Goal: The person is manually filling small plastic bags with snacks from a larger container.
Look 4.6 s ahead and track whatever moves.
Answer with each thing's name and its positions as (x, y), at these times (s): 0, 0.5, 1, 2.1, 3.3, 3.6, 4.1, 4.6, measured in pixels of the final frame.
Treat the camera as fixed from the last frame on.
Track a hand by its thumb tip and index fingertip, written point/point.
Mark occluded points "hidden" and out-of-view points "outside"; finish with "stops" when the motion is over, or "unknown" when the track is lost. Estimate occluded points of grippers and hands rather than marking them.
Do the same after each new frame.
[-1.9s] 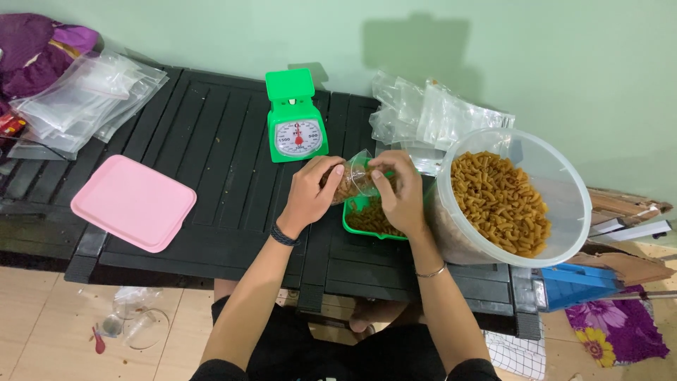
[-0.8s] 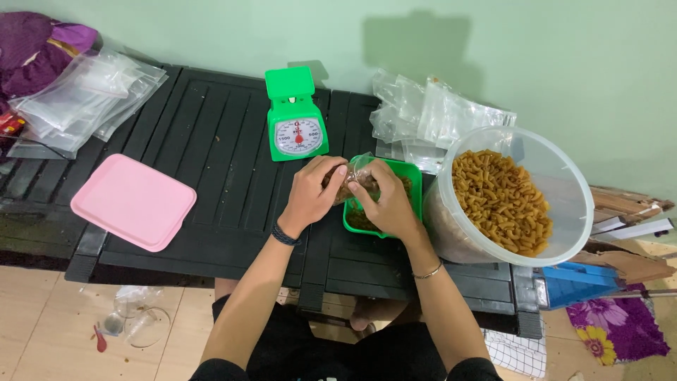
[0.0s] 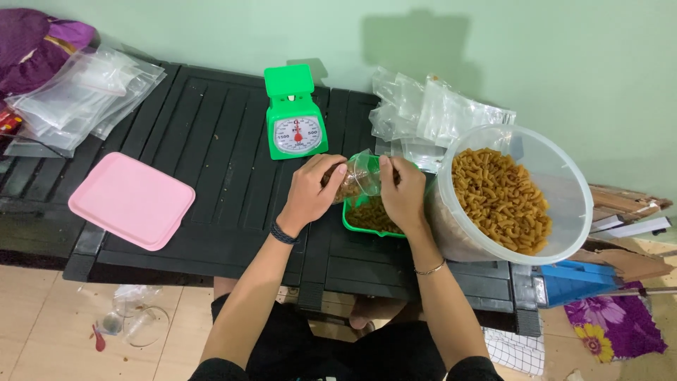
right hand: (387, 156)/(386, 180) (384, 157)/(382, 164) (354, 180)/(355, 175) (371, 165)/(381, 190) (361, 193)/(362, 180) (359, 193)/(361, 192) (353, 203)/(359, 194) (366, 188)/(365, 179)

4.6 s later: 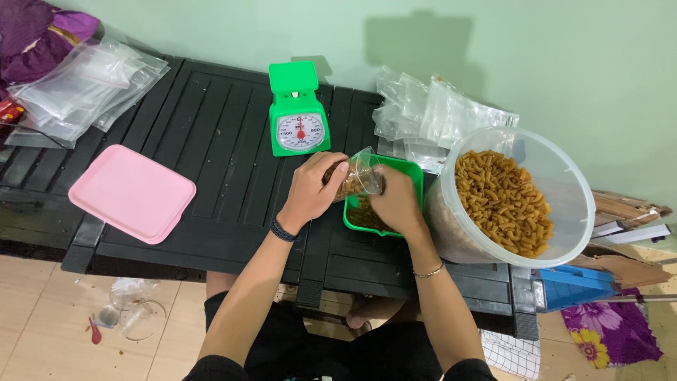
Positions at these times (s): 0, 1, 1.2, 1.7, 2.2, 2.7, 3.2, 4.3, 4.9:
right hand: (367, 187)/(366, 178) (394, 163)/(386, 150) (384, 169)/(376, 156) (357, 197)/(356, 179) (359, 198)/(359, 184) (361, 196)/(358, 188) (384, 170)/(374, 160) (383, 167)/(372, 155) (386, 168)/(372, 161)

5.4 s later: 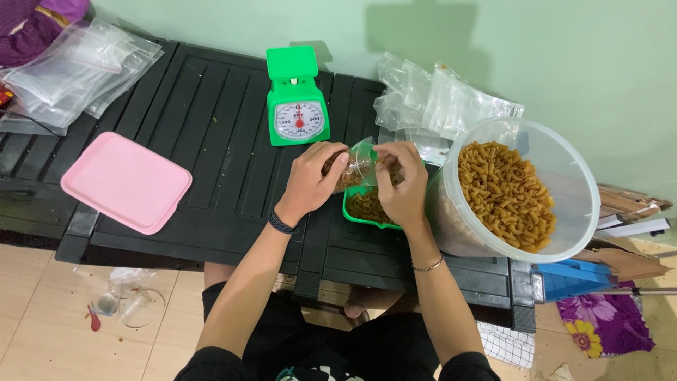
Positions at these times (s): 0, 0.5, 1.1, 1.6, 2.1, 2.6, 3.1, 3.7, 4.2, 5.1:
right hand: (385, 159)/(374, 147) (397, 158)/(387, 141) (358, 187)/(358, 173) (362, 190)/(363, 181) (379, 171)/(373, 165) (394, 149)/(386, 143) (382, 152)/(379, 147) (377, 174)/(371, 163) (359, 189)/(356, 176) (360, 184)/(360, 168)

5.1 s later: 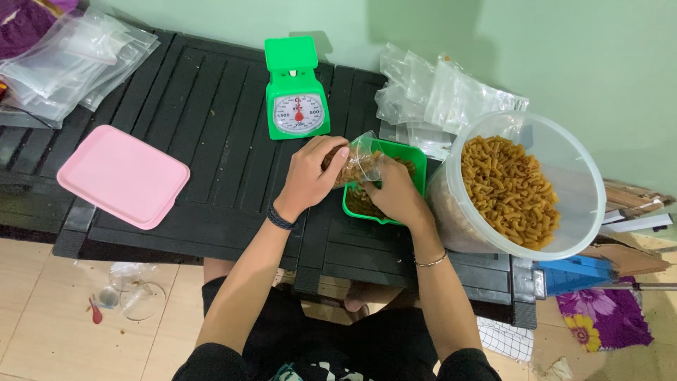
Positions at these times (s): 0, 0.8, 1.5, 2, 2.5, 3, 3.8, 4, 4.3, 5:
right hand: (360, 179)/(360, 162) (355, 186)/(352, 176) (355, 186)/(355, 179) (356, 187)/(357, 184) (357, 188)/(357, 186) (355, 189)/(354, 186) (355, 192)/(357, 190) (357, 191)/(356, 191) stops

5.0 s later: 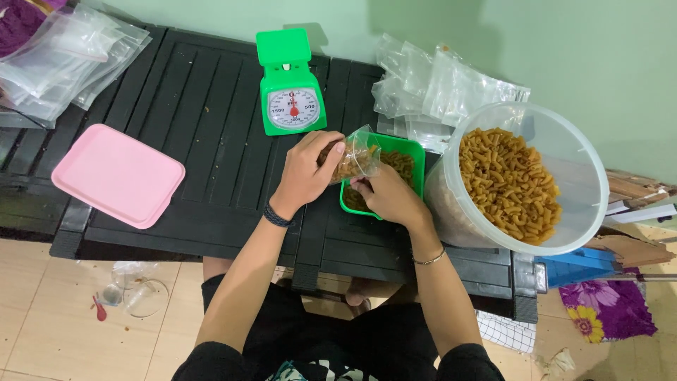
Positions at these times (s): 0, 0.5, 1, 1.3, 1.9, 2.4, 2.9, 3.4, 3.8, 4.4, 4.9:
right hand: (355, 183)/(351, 182) (353, 186)/(353, 184) (353, 178)/(358, 188) (356, 178)/(356, 186) (355, 184)/(357, 189) (369, 169)/(367, 167) (390, 137)/(380, 132) (382, 142)/(374, 132) (375, 145)/(372, 134) (400, 143)/(387, 126) (351, 178)/(350, 156)

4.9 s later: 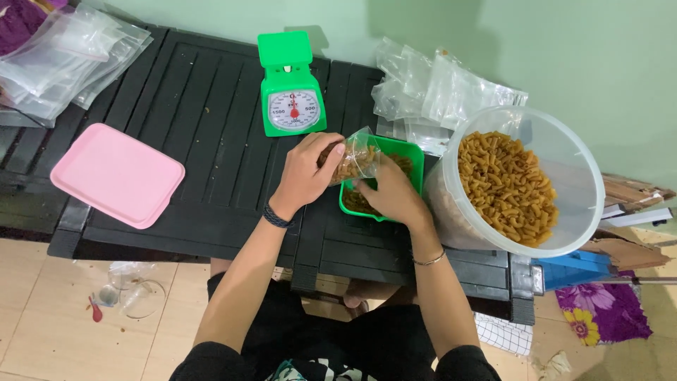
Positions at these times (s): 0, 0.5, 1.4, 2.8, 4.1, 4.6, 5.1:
right hand: (351, 180)/(350, 157) (351, 191)/(349, 186) (352, 189)/(351, 190) (354, 187)/(353, 188) (376, 161)/(370, 149) (354, 185)/(358, 183) (355, 185)/(359, 188)

